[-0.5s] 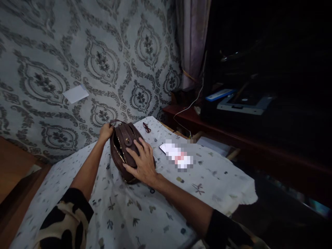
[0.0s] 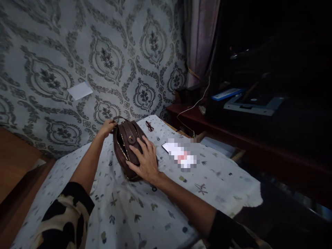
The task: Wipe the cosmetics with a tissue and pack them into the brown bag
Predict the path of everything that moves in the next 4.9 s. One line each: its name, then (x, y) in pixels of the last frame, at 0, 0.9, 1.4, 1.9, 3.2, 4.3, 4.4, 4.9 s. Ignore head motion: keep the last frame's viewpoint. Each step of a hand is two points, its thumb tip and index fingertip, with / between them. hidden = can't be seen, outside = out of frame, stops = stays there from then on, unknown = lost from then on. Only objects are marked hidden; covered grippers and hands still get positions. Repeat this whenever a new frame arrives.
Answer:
left hand: (119, 124)/(117, 124) (131, 119)/(128, 118) (129, 119)/(127, 119) (128, 118)/(126, 119) (119, 123)/(118, 123) (115, 124)/(116, 124) stops

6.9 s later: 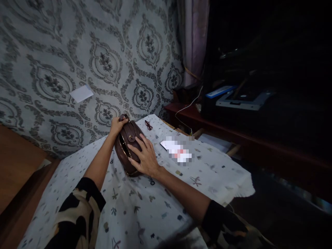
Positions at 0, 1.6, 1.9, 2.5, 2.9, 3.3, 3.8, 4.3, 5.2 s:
left hand: (128, 120)/(127, 122) (117, 125)/(118, 123) (117, 124)/(117, 123) (117, 124)/(117, 124) (117, 125)/(117, 125) (117, 125)/(117, 125) (128, 124)/(129, 119) (127, 119)/(128, 119) (128, 122)/(129, 122)
right hand: (130, 157)/(128, 145) (127, 159)/(131, 142) (125, 160)/(126, 144) (122, 161)/(127, 142) (117, 154)/(124, 133) (116, 148)/(123, 133) stops

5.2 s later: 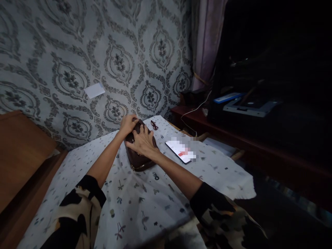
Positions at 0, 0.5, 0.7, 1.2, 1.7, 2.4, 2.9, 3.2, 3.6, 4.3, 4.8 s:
left hand: (137, 120)/(138, 120) (164, 140)/(163, 126) (154, 132)/(153, 119) (127, 130)/(128, 124) (125, 122)/(126, 125) (126, 125)/(127, 128) (136, 122)/(136, 120) (136, 118)/(135, 122) (137, 119)/(135, 122) (139, 122)/(136, 125) (126, 126)/(124, 129)

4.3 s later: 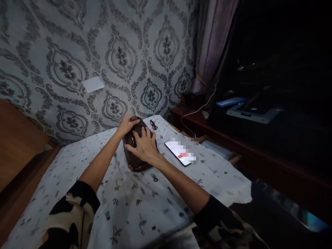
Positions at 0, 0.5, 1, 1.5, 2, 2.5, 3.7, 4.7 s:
left hand: (140, 120)/(137, 123) (126, 123)/(124, 126) (125, 126)/(123, 129) (127, 128)/(124, 131) (140, 121)/(138, 124) (140, 121)/(138, 124) (128, 127)/(126, 131) (128, 130)/(129, 132)

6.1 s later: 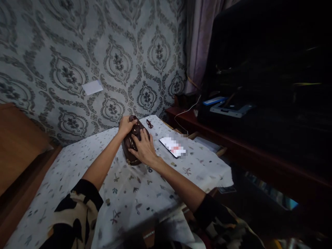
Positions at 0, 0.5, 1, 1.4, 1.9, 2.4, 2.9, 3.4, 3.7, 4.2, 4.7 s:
right hand: (129, 149)/(132, 135) (129, 149)/(132, 135) (129, 149)/(131, 135) (129, 149)/(130, 136) (129, 149)/(129, 135) (129, 149)/(129, 136) (129, 149)/(129, 136) (135, 151)/(139, 136) stops

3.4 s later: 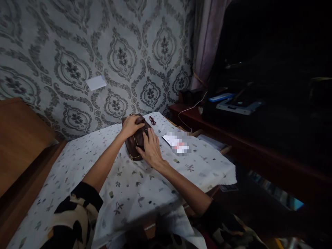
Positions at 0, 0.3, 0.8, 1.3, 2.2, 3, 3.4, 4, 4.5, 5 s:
left hand: (143, 124)/(142, 122) (142, 121)/(140, 123) (144, 124)/(141, 127) (140, 126)/(141, 123) (130, 127)/(129, 130) (131, 129)/(128, 133) (131, 130)/(129, 134) (139, 130)/(141, 122) (143, 126)/(143, 125) (144, 128)/(144, 128)
right hand: (138, 146)/(143, 132) (139, 147)/(143, 133) (139, 147)/(143, 132) (138, 147)/(142, 132) (136, 148)/(135, 135) (136, 147)/(135, 136) (136, 147)/(133, 136) (137, 148)/(138, 136) (141, 150)/(141, 138) (141, 151)/(140, 138)

